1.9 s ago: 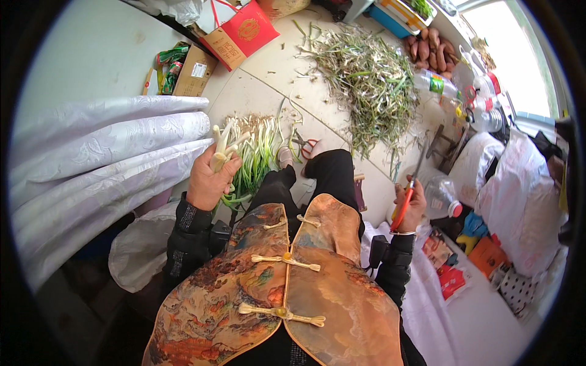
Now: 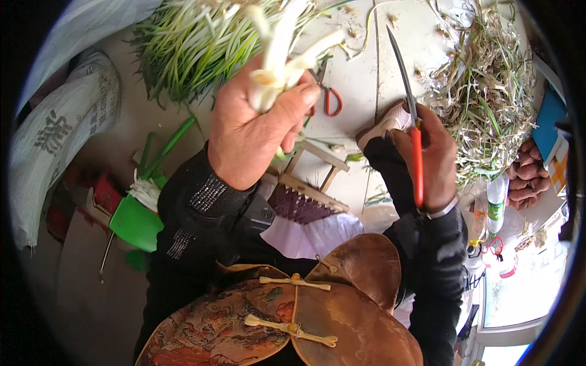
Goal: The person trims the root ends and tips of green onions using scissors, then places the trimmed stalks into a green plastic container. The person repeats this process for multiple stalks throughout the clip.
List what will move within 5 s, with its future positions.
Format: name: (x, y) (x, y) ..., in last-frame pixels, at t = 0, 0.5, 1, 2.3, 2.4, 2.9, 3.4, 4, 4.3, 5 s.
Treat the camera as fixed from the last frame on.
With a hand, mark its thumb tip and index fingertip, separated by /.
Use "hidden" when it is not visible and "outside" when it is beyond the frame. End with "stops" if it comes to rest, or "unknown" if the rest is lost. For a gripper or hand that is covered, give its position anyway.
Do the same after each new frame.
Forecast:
large scissors with orange and yellow handles: (415, 128) (427, 199) (420, 237) (452, 120) (453, 114) (440, 85) (428, 84) (412, 106) stops
bunch of green onions: (273, 87) (280, 192) (297, 221) (130, 312) (125, 313) (144, 256) (154, 198) hidden hidden hidden
left hand: (316, 90)/(315, 84) (268, 165)/(303, 143) (326, 253)/(340, 203) (124, 342)/(119, 328) (111, 347)/(99, 340) (143, 250)/(140, 250) (146, 190)/(142, 197) (149, 179)/(140, 184) (150, 183)/(139, 186) (152, 181)/(148, 183)
right hand: (398, 134)/(408, 108) (404, 202)/(436, 185) (387, 243)/(412, 220) (422, 126)/(440, 98) (428, 122)/(443, 101) (423, 93)/(431, 71) (412, 95)/(422, 72) (395, 113)/(402, 93) (393, 116)/(401, 96) (395, 118)/(401, 93)

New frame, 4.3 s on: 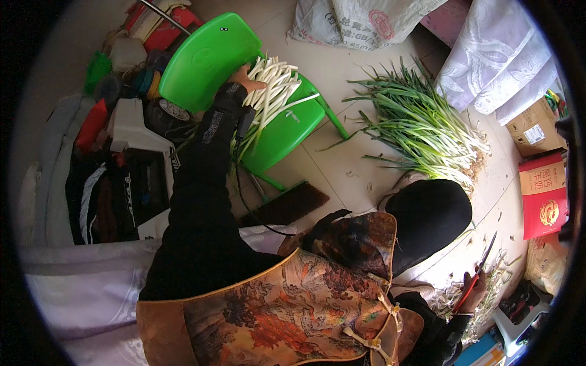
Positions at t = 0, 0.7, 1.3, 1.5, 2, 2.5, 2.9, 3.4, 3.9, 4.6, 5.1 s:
large scissors with orange and yellow handles: (477, 274) (475, 275) (473, 274) (471, 273) (466, 274) (466, 275) (481, 294) (473, 296) (486, 283) (491, 306) (486, 311)
bunch of green onions: hidden hidden hidden hidden hidden hidden hidden (449, 125) (503, 127) (517, 243) (510, 258)
left hand: (264, 85)/(247, 67) (273, 88)/(270, 83) (288, 97)/(281, 99) (284, 96)/(279, 96) (280, 73)/(282, 73) (319, 154)/(324, 152) (398, 145)/(401, 142) (448, 141)/(455, 130) (509, 141)/(506, 127) (520, 259)/(514, 250) (511, 272)/(511, 258)
right hand: (468, 273)/(476, 268) (465, 276)/(475, 267) (463, 275)/(473, 266) (461, 276)/(471, 268) (455, 278)/(466, 268) (456, 278)/(470, 267) (471, 295)/(483, 287) (468, 298)/(479, 289) (478, 286)/(489, 281) (486, 303)/(496, 301) (481, 308)/(488, 303)

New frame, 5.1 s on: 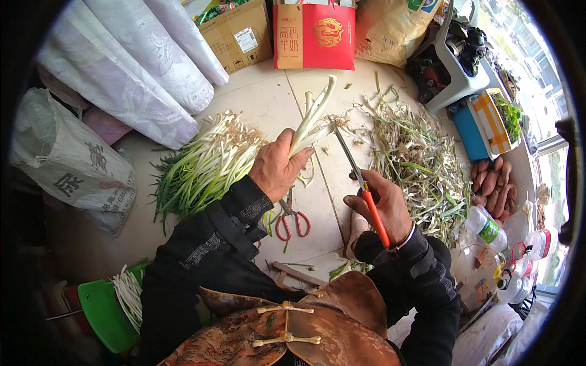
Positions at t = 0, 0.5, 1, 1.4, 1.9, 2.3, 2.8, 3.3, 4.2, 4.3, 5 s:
large scissors with orange and yellow handles: (363, 187) (369, 197) (384, 185) (365, 201) (372, 185) (377, 185) (391, 176) (384, 188) (381, 210) (380, 211) (377, 215)
bunch of green onions: (291, 151) (292, 155) (283, 155) (277, 148) (283, 152) (285, 154) (283, 155) (290, 160) (259, 173) (257, 173) (251, 175)
left hand: (311, 149)/(296, 147) (312, 154)/(297, 147) (297, 134)/(299, 146) (286, 128)/(289, 136) (301, 147)/(302, 147) (303, 152)/(303, 150) (300, 150)/(300, 150) (307, 161)/(302, 153) (270, 175)/(298, 164) (269, 175)/(297, 164) (266, 175)/(293, 165)
right hand: (347, 202)/(356, 180) (351, 207)/(358, 196) (368, 189)/(366, 185) (350, 206)/(370, 195) (358, 187)/(354, 187) (362, 183)/(357, 191) (385, 167)/(374, 174) (362, 195)/(376, 177) (371, 229)/(377, 197) (370, 229)/(376, 197) (366, 232)/(371, 202)

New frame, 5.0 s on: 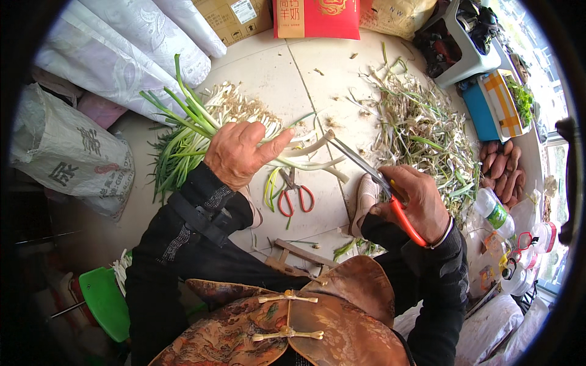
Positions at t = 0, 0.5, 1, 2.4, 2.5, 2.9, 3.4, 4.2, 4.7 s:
large scissors with orange and yellow handles: (389, 190) (385, 194) (418, 164) (391, 138) (392, 139) (395, 140) (404, 131) (389, 136) (367, 141)
bunch of green onions: (245, 145) (248, 146) (258, 146) (300, 173) (301, 176) (293, 169) (279, 167) (291, 169) (260, 152)
left hand: (264, 145)/(293, 132) (266, 146)/(295, 133) (272, 150)/(291, 125) (309, 181)/(320, 189) (309, 185)/(323, 190) (294, 174)/(319, 170) (279, 157)/(306, 165) (305, 146)/(319, 156) (258, 89)/(284, 102)
right hand: (376, 210)/(383, 175) (371, 211)/(378, 185) (393, 163)/(399, 156) (362, 141)/(365, 127) (364, 141)/(368, 126) (372, 151)/(369, 125) (386, 140)/(384, 119) (365, 140)/(365, 125) (343, 150)/(350, 138)

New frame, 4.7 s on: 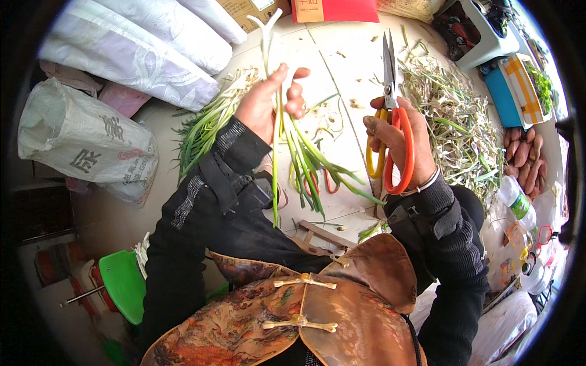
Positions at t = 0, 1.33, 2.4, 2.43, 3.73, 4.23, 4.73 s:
large scissors with orange and yellow handles: (391, 112) (364, 170) (367, 170) (372, 166) (394, 154) (377, 170) (352, 195)
bunch of green onions: (285, 124) (199, 98) (208, 105) (208, 105) (205, 91) (197, 92) (199, 94)
left hand: (281, 62)/(307, 75) (134, 71)/(149, 67) (150, 53)/(178, 54) (150, 54)/(177, 54) (146, 68)/(162, 62) (149, 77)/(163, 69) (152, 75)/(168, 68)
right hand: (367, 119)/(374, 109) (349, 184)/(353, 170) (350, 176)/(353, 186) (355, 170)/(356, 181) (376, 154)/(376, 162) (358, 181)/(365, 173) (340, 210)/(346, 184)

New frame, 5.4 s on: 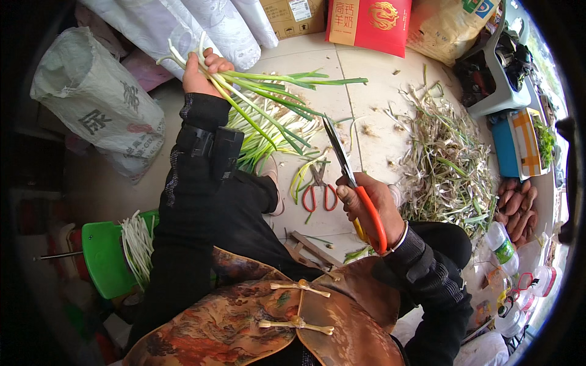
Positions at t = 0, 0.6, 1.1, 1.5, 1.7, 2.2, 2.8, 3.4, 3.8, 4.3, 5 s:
large scissors with orange and yellow handles: (354, 188) (353, 190) (353, 184) (373, 175) (385, 170) (382, 171) (380, 172) (376, 173) (365, 172) (368, 172) (378, 163)
bunch of green onions: (233, 84) (231, 85) (240, 86) (232, 85) (226, 86) (227, 72) (227, 51) (114, 224) (145, 249) hidden hidden
left hand: (191, 54)/(208, 51) (186, 57)/(203, 54) (198, 53)/(216, 52) (189, 59)/(205, 58) (184, 63)/(199, 61) (205, 42)/(227, 47) (236, 37)/(241, 40) (120, 213)/(115, 213) (153, 241)/(142, 241) (155, 246)/(144, 243) (141, 235)/(140, 238)
right hand: (337, 190)/(340, 195) (335, 193)/(337, 198) (336, 182)/(339, 194) (356, 171)/(353, 176) (373, 163)/(369, 169) (371, 167)/(369, 173) (368, 166)/(367, 173) (367, 169)/(366, 172) (359, 168)/(361, 180) (361, 167)/(360, 173) (368, 160)/(368, 167)

